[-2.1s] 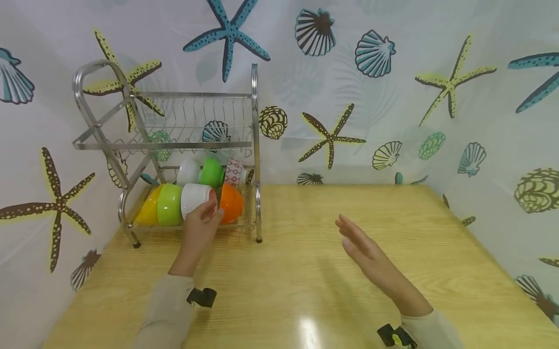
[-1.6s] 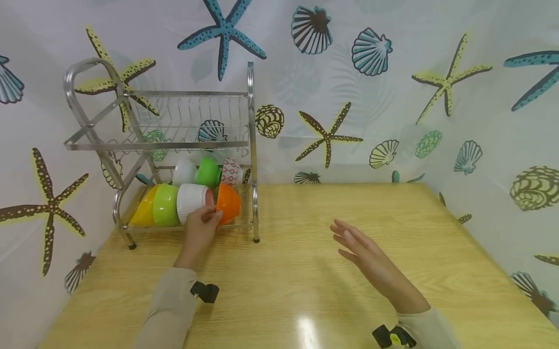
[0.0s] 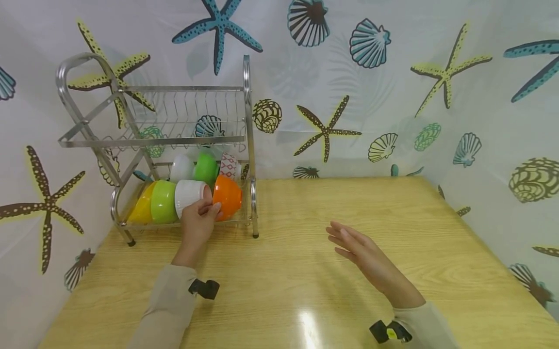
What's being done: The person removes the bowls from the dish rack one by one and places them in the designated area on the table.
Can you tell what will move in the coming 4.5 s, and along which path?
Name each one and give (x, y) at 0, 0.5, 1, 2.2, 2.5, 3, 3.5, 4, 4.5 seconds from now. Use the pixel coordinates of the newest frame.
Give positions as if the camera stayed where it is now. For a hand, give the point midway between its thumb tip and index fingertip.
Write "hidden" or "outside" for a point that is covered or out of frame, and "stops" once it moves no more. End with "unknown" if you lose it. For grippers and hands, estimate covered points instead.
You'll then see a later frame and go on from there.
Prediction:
orange bowl: (227, 197) (229, 196) (232, 196) (256, 212) (267, 218) (282, 226) (292, 236) (296, 241) (298, 245)
left hand: (223, 201) (225, 203) (227, 205) (251, 224) (264, 234) (275, 244) (282, 253) (286, 258) (288, 261)

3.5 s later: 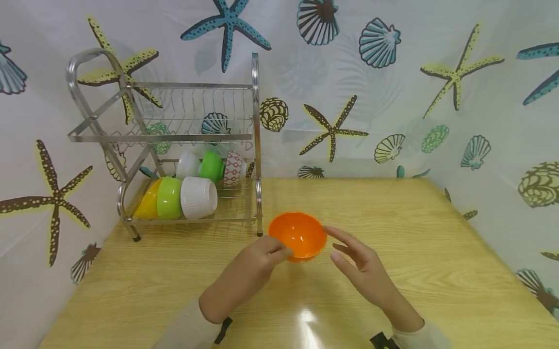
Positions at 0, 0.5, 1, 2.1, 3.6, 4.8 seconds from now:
orange bowl: (298, 236) (302, 241) (304, 245) (306, 246) (312, 213) (306, 218)
left hand: (287, 253) (292, 257) (294, 261) (297, 264) (274, 230) (252, 222)
right hand: (328, 238) (314, 259) (315, 265) (318, 270) (315, 234) (312, 236)

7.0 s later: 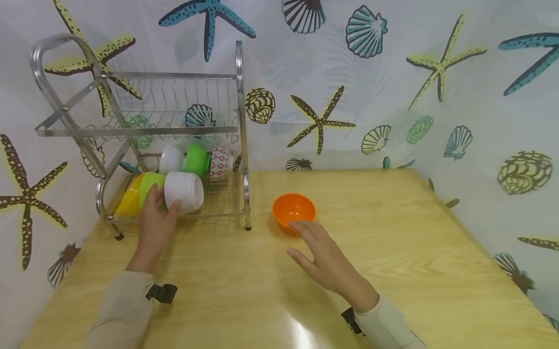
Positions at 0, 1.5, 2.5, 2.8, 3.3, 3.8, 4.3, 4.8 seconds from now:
white ribbed bowl with dark rim: (184, 192) (184, 192) (189, 189) (192, 190) (195, 196) (208, 213) (221, 218) (242, 218)
left hand: (174, 189) (177, 195) (182, 194) (183, 194) (184, 199) (199, 216) (212, 231) (227, 235)

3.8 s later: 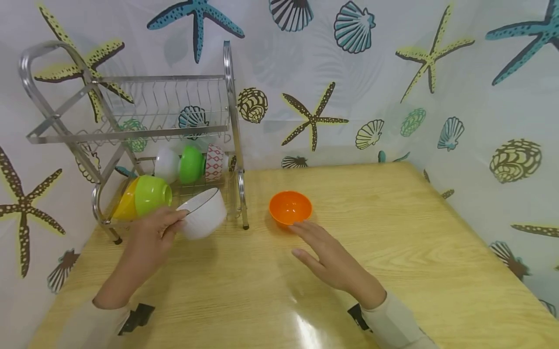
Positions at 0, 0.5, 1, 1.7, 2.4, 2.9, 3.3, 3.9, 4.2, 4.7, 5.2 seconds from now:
white ribbed bowl with dark rim: (202, 213) (215, 218) (235, 217) (251, 227) (267, 235) (271, 235) (272, 235) (276, 233) (283, 230) (309, 213) (336, 199)
left hand: (193, 217) (207, 231) (221, 235) (242, 248) (257, 256) (261, 257) (261, 255) (268, 252) (263, 245) (245, 226) (225, 217)
right hand: (293, 235) (292, 237) (289, 237) (284, 243) (284, 255) (287, 255) (288, 252) (292, 250) (297, 247) (316, 231) (341, 214)

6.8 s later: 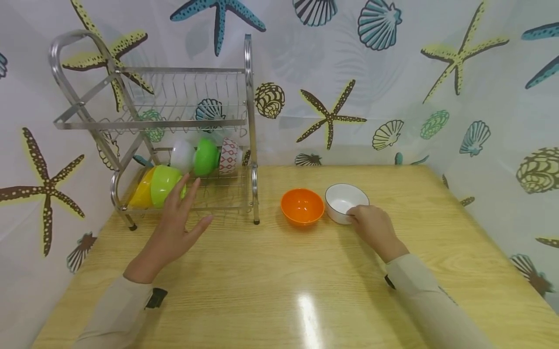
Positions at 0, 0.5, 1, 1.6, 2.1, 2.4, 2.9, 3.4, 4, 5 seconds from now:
left hand: (211, 198) (207, 195) (197, 186) (187, 184) (172, 183) (165, 184) stops
right hand: (345, 217) (343, 213) (340, 211) (328, 219) (323, 225) (325, 222) (325, 225) (326, 228) (324, 227) (321, 232)

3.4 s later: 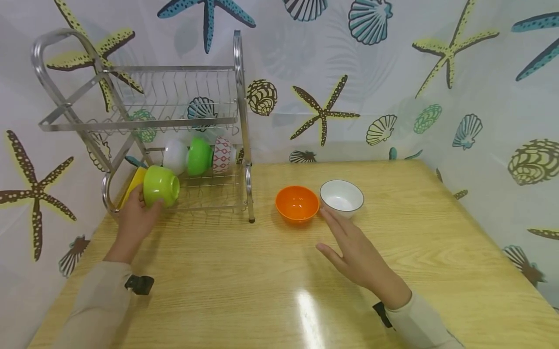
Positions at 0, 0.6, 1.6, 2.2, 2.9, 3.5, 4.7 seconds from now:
lime green bowl: (162, 186) (162, 186) (165, 186) (169, 184) (177, 181) (190, 185) (201, 192)
left hand: (160, 189) (158, 188) (160, 187) (165, 186) (171, 186) (183, 192) (200, 210)

